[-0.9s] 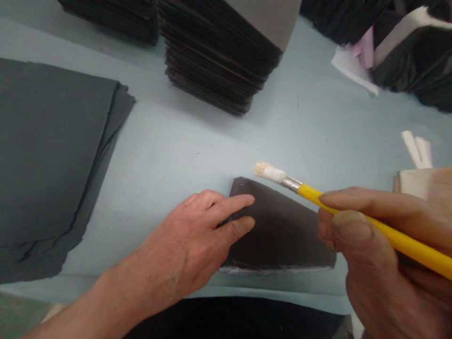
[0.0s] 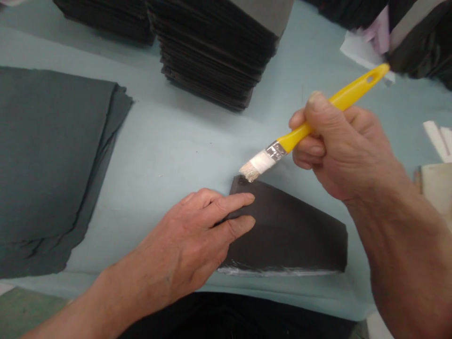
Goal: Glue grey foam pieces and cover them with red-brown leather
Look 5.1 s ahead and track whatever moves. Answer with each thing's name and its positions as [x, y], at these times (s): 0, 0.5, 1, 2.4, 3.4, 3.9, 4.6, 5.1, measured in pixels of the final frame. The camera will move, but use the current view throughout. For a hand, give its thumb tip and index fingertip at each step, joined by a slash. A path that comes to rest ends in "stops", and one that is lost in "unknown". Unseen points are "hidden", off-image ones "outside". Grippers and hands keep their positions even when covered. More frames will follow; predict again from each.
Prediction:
yellow-handled glue brush: [311, 126] [305, 115] [317, 113] [354, 144] [310, 111] [320, 95] [320, 107] [353, 119]
right hand: [306, 86]/[285, 132] [270, 101]/[272, 138] [275, 113]/[284, 147] [355, 120]/[324, 143] [301, 75]/[274, 138] [304, 45]/[285, 126] [292, 90]/[283, 144] [321, 112]/[308, 157]

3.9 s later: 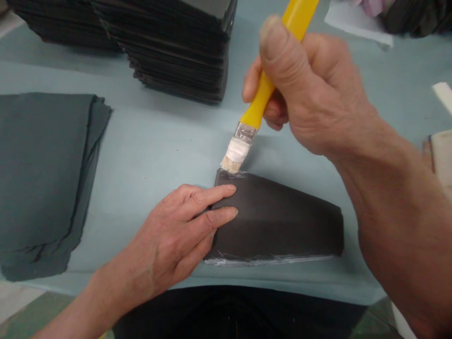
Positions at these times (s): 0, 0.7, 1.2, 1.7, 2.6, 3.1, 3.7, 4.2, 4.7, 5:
yellow-handled glue brush: [271, 75] [280, 89] [315, 95] [395, 98] [400, 171] [439, 189] outside outside outside [440, 213]
left hand: [206, 225]/[236, 217] [207, 225]/[239, 216] [206, 223]/[239, 214] [207, 220]/[235, 213] [206, 221]/[240, 213] [206, 220]/[239, 213] [205, 216]/[237, 212] [205, 215]/[239, 211] [206, 219]/[239, 212] [206, 220]/[241, 213]
right hand: [243, 26]/[245, 113] [248, 75]/[254, 132] [281, 93]/[281, 142] [364, 93]/[316, 146] [334, 173]/[317, 183] [379, 189]/[347, 194] [410, 221]/[389, 221] [438, 256]/[431, 253] unknown

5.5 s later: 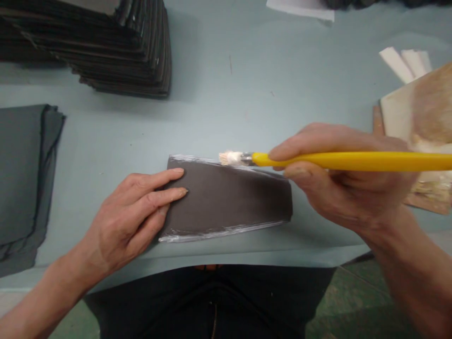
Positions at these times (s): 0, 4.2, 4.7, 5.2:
red-brown leather piece with grey backing: [19, 175] [3, 184] outside hidden
left hand: [162, 206]/[187, 195] outside/[6, 213] unknown

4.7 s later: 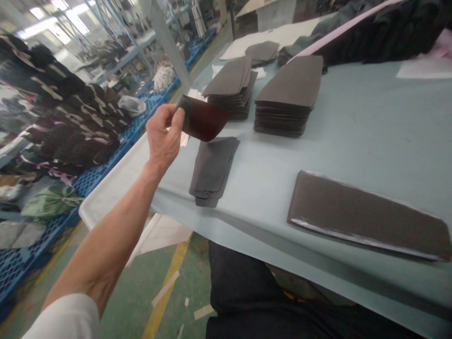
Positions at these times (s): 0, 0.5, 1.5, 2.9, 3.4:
red-brown leather piece with grey backing: [202, 119] [282, 184] hidden outside [414, 227]
left hand: [185, 108]/[183, 118] [281, 157]/[266, 159] [349, 199]/[329, 182] [412, 219]/[394, 209] [382, 217]/[351, 218]

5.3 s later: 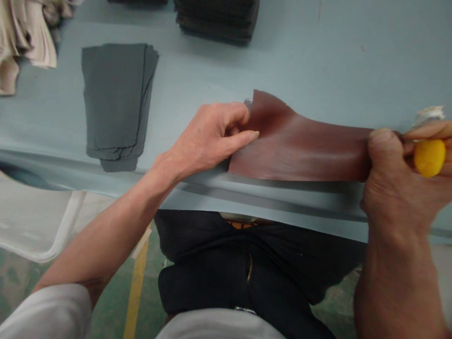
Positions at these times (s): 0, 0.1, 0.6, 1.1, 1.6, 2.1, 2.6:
yellow-handled glue brush: hidden [429, 149] [427, 150] [423, 151] [420, 152] [424, 145] [439, 136]
left hand: [259, 136]/[233, 143] [259, 136]/[233, 143] [256, 135]/[231, 141] [258, 135]/[232, 139] [257, 134]/[232, 140] [248, 135]/[231, 142] [247, 132]/[226, 142]

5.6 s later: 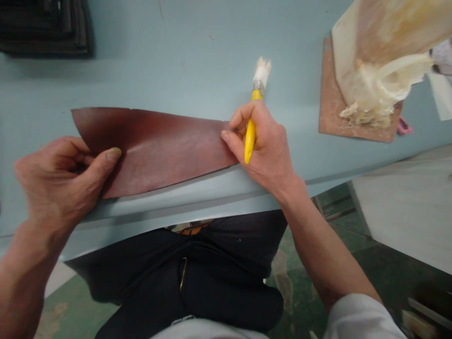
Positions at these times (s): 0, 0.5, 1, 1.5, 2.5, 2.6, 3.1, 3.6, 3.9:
yellow-handled glue brush: [255, 110] [265, 108] [246, 117] [241, 113] [209, 111] [208, 110] [211, 109] [207, 111] [205, 112]
red-brown leather piece with grey backing: [162, 150] [173, 151] [169, 153] [170, 152] [164, 150] [164, 150] [167, 150] [162, 152] [160, 152]
left hand: [117, 154]/[99, 165] [121, 155]/[101, 171] [125, 156]/[108, 169] [128, 154]/[107, 168] [126, 154]/[107, 170] [127, 155]/[105, 171] [126, 156]/[113, 160] [119, 154]/[108, 165] [120, 153]/[109, 165]
right hand: [226, 136]/[234, 130] [228, 141]/[238, 129] [211, 152]/[216, 147] [205, 155]/[216, 146] [162, 168]/[181, 131] [162, 167]/[180, 131] [164, 167]/[185, 130] stops

